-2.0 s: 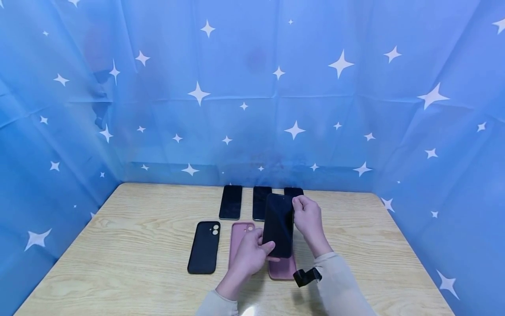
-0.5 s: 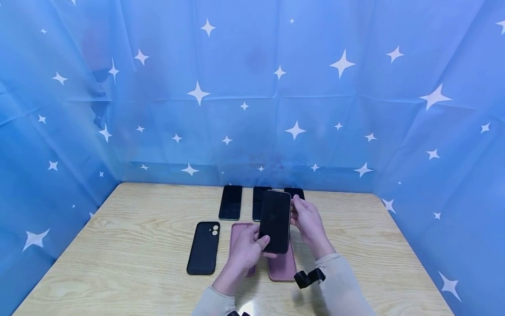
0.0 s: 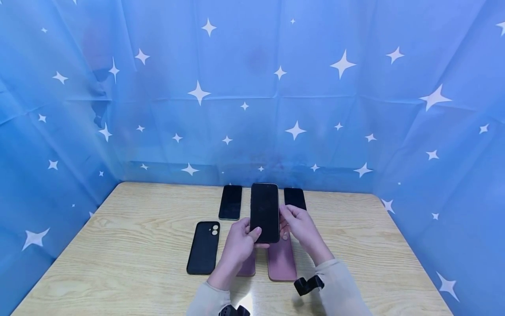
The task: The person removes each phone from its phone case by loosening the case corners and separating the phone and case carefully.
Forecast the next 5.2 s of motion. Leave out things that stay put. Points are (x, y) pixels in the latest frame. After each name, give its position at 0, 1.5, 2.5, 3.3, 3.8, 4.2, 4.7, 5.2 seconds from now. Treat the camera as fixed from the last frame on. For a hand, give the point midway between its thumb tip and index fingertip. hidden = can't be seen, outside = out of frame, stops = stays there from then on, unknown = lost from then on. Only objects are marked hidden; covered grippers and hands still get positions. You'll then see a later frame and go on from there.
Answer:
black smartphone: (265, 213) (258, 206) (261, 207) (259, 206) (259, 207) (264, 207) (270, 205) (279, 204)
black phone case: (265, 213) (258, 206) (260, 207) (256, 206) (254, 207) (257, 209) (259, 207) (263, 209)
right hand: (285, 213) (278, 225) (280, 229) (274, 233) (274, 232) (280, 229) (290, 223) (301, 220)

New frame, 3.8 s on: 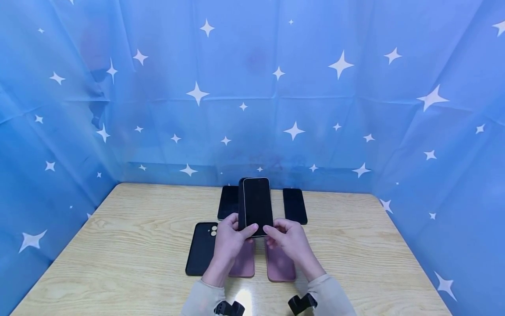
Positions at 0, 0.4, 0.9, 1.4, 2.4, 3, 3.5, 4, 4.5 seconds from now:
black smartphone: (258, 207) (263, 207) (269, 205) (278, 205) (295, 200) (308, 200) (317, 199) (323, 202) (325, 204)
black phone case: (252, 207) (256, 209) (258, 208) (262, 210) (272, 218) (281, 225) (289, 230) (293, 233) (296, 236)
left hand: (260, 223) (262, 225) (263, 226) (266, 228) (274, 236) (283, 243) (291, 249) (295, 253) (298, 254)
right hand: (273, 232) (279, 229) (289, 223) (300, 221) (317, 216) (328, 216) (336, 215) (342, 217) (345, 218)

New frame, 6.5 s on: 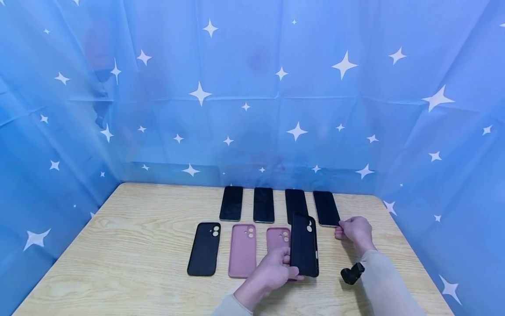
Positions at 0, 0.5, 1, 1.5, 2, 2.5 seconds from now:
black phone case: (305, 246) (309, 249) (315, 255) (318, 259) stops
left hand: (308, 265) (312, 267) (319, 274) (325, 278) (323, 279) (324, 288)
right hand: (348, 225) (350, 216) (344, 210) (340, 208) stops

